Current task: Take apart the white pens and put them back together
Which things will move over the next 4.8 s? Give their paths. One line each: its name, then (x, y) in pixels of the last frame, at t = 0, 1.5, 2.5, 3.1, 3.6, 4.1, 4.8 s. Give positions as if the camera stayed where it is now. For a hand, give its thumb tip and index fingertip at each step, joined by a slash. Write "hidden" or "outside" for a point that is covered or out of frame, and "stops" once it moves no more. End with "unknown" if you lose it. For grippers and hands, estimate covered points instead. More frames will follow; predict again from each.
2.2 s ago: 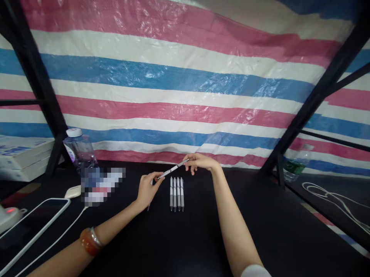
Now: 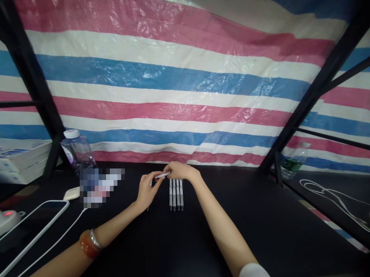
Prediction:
white pen with grey grip: (164, 175) (182, 158) (181, 159) (168, 167) (166, 175) (168, 188) (167, 193)
left hand: (163, 178)/(162, 173) (155, 173)/(155, 169) (156, 173)/(155, 169) (162, 178)/(160, 170) (171, 189)/(171, 180) (171, 197)/(173, 193) (159, 185)/(159, 181)
right hand: (170, 177)/(166, 178) (187, 140)/(188, 153) (184, 141)/(186, 153) (165, 158)/(166, 155) (165, 163)/(166, 161) unknown

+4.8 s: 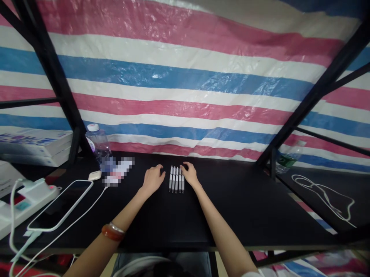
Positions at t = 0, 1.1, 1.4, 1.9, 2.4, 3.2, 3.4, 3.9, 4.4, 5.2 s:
white pen with grey grip: hidden (162, 170) (166, 164) (170, 164) (174, 168) (172, 172) stops
left hand: (165, 173)/(164, 169) (163, 166)/(164, 162) (164, 167)/(163, 158) (160, 165)/(156, 156) (161, 164)/(161, 166) (160, 166)/(160, 175) stops
right hand: (181, 165)/(182, 162) (180, 169)/(177, 168) (184, 166)/(177, 172) (186, 166)/(186, 176) (189, 164)/(190, 177) (185, 168)/(189, 177) (185, 169)/(188, 176) (184, 169)/(187, 176) (184, 170)/(187, 173) (183, 172)/(180, 169)

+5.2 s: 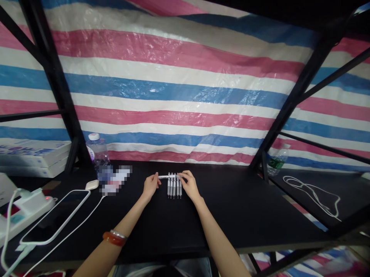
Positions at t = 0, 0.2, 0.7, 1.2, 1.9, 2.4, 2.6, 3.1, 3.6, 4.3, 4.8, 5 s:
white pen with grey grip: (170, 177) (170, 177) (171, 178) (171, 178) (167, 177) (162, 171) (160, 169) (159, 169) (162, 170) (164, 175) stops
right hand: (180, 177)/(177, 174) (180, 178)/(177, 176) (183, 178)/(179, 177) (185, 178)/(181, 179) (178, 179)/(174, 176) (187, 175)/(187, 173) (191, 175)/(191, 173) (190, 177)/(193, 174) (190, 177)/(192, 175) (187, 178)/(186, 176) (187, 179)/(184, 176) (185, 178)/(181, 175)

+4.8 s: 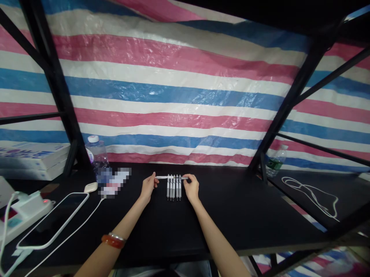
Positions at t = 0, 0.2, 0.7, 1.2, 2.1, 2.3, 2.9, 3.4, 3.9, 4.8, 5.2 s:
left hand: (156, 172)/(157, 182) (155, 172)/(157, 181) (156, 175)/(156, 177) (153, 177)/(153, 175) (155, 175)/(154, 175) (155, 175)/(154, 175) (154, 176)/(153, 175) (155, 175)/(154, 174) (156, 175)/(155, 174) stops
right hand: (186, 180)/(183, 178) (184, 180)/(180, 177) (180, 180)/(178, 178) (176, 180)/(175, 178) (184, 178)/(182, 184) (184, 177)/(183, 185) (183, 176)/(183, 185) (181, 176)/(186, 187) stops

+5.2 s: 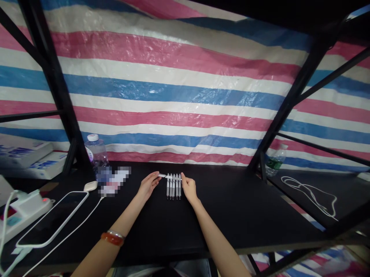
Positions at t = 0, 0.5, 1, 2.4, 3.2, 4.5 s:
white pen with grey grip: (169, 178) (169, 177) (168, 177) (158, 180) stops
left hand: (158, 174)/(158, 172) (159, 177)/(158, 172) (160, 179)/(158, 173) (152, 170)/(149, 168) (152, 169)/(147, 167) (151, 169)/(145, 168)
right hand: (182, 175)/(187, 186) (182, 175)/(186, 186) (182, 175)/(186, 187) (182, 176)/(182, 179) (183, 175)/(184, 177) (177, 178)/(178, 178)

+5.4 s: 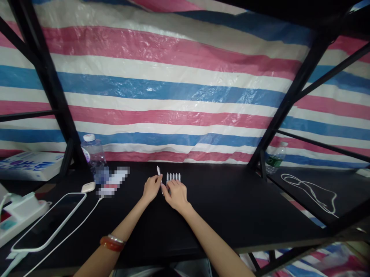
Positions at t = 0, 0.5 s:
white pen with grey grip: (160, 175) (164, 184)
right hand: (164, 184)/(167, 189) (179, 174)/(179, 181)

